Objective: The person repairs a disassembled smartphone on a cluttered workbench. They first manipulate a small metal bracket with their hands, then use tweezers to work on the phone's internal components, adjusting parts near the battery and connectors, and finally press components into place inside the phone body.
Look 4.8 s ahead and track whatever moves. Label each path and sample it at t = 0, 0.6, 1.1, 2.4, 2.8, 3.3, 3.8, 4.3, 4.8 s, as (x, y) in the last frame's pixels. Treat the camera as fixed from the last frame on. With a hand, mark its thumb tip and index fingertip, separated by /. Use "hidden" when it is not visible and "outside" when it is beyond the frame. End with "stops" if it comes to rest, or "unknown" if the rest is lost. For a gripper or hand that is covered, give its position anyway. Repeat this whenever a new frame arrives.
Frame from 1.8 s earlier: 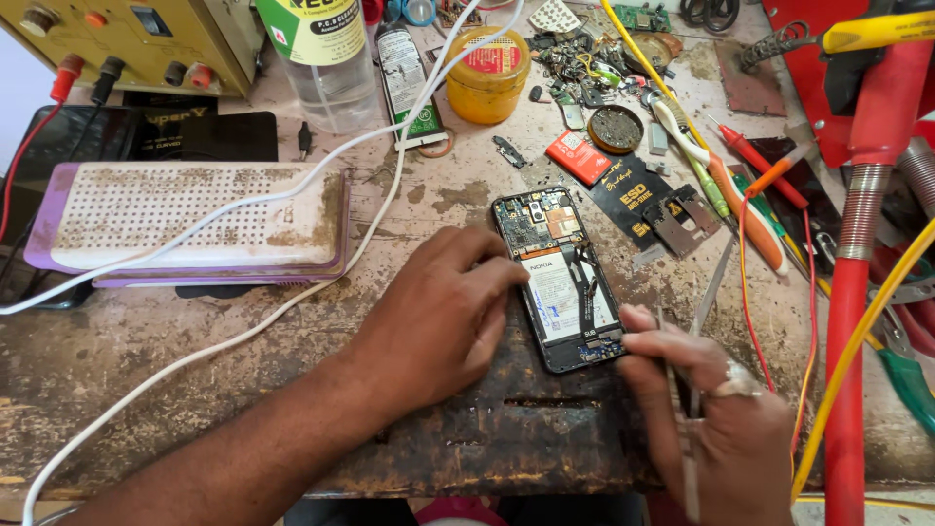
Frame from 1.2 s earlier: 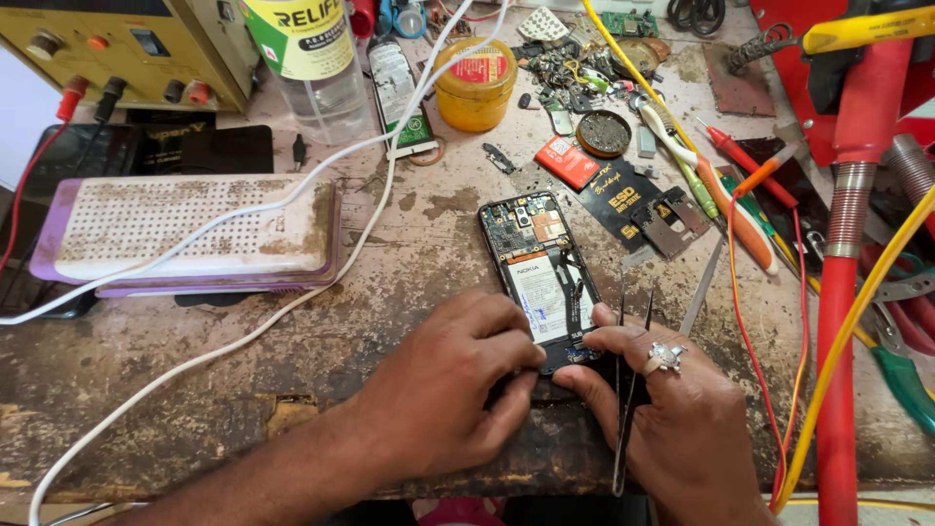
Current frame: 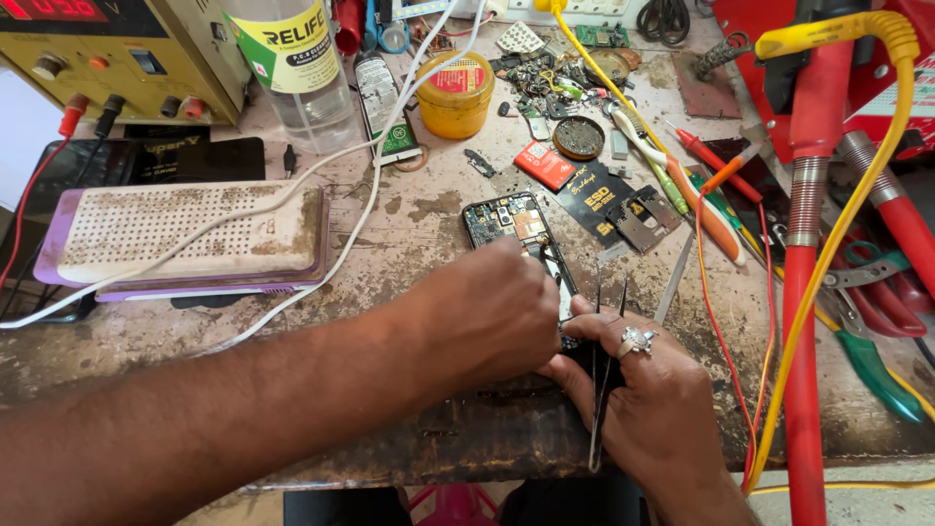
left hand: (522, 341)/(497, 319) (508, 344)/(494, 318) (504, 325)/(482, 317) (537, 380)/(500, 352) (485, 313)/(498, 293) (495, 325)/(487, 316) (502, 342)/(483, 315) (506, 341)/(495, 308) (506, 336)/(488, 312)

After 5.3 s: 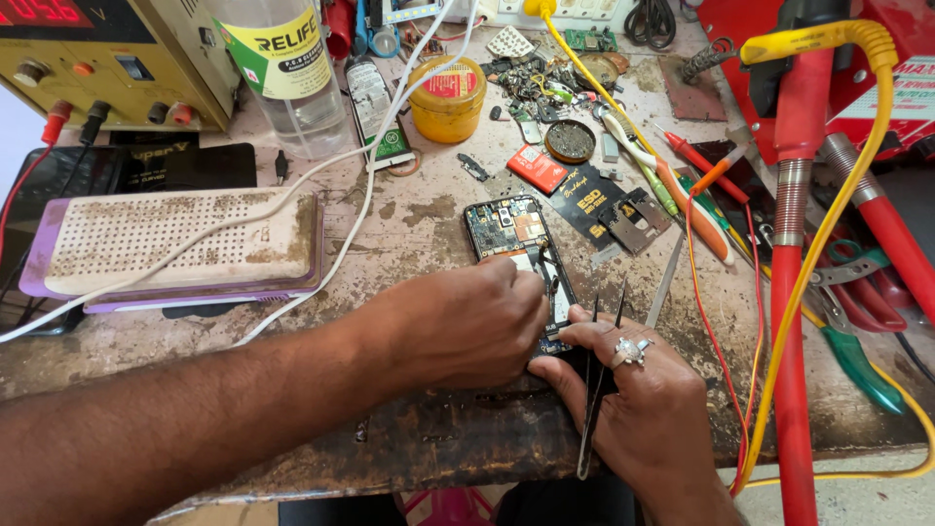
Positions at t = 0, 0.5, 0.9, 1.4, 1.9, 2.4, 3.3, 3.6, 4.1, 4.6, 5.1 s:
left hand: (501, 341)/(489, 305) (478, 309)/(482, 294) (479, 316)/(478, 302) (491, 321)/(479, 309) (497, 336)/(478, 307) (500, 325)/(487, 307) (484, 366)/(501, 332) (514, 363)/(486, 301) (519, 369)/(494, 318) (511, 362)/(488, 341) (522, 396)/(486, 279)
right hand: (538, 366)/(571, 335) (536, 365)/(569, 333) (536, 363)/(570, 335) (535, 367)/(568, 335) (536, 367)/(566, 335) (536, 367)/(569, 336) (536, 369)/(570, 336) (536, 368)/(571, 334) (539, 365)/(571, 335) (538, 365)/(571, 334) (567, 367)/(572, 316)

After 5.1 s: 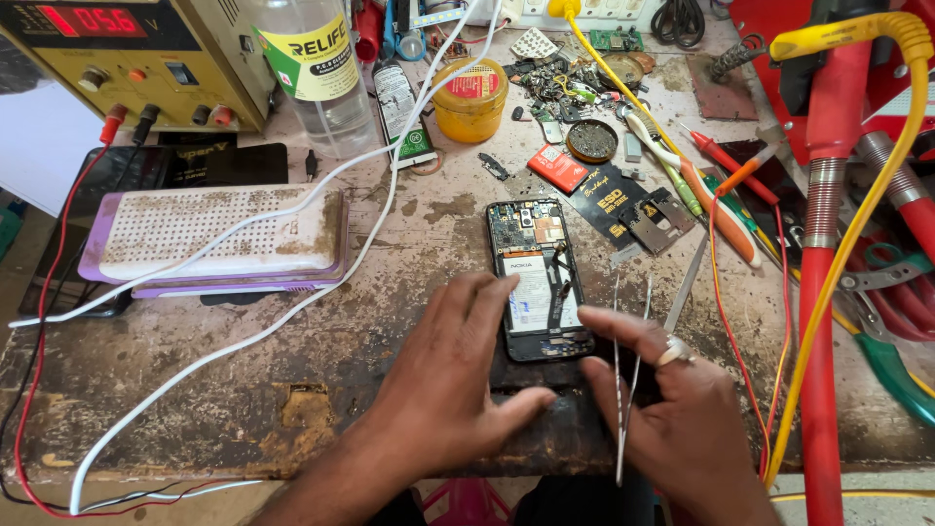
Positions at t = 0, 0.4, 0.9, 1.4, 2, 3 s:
metal tweezers: (627, 380) (680, 296) (574, 305) (571, 307) stops
left hand: (540, 395)/(505, 278) (527, 378)/(491, 260) (527, 371)/(502, 287) (528, 373)/(495, 285) (531, 374)/(493, 282) (531, 377)/(507, 304)
right hand: (586, 368)/(592, 316) (663, 320)/(709, 226) (560, 319)/(536, 282) (557, 312)/(545, 298) (554, 309)/(541, 301) (574, 321)/(532, 300)

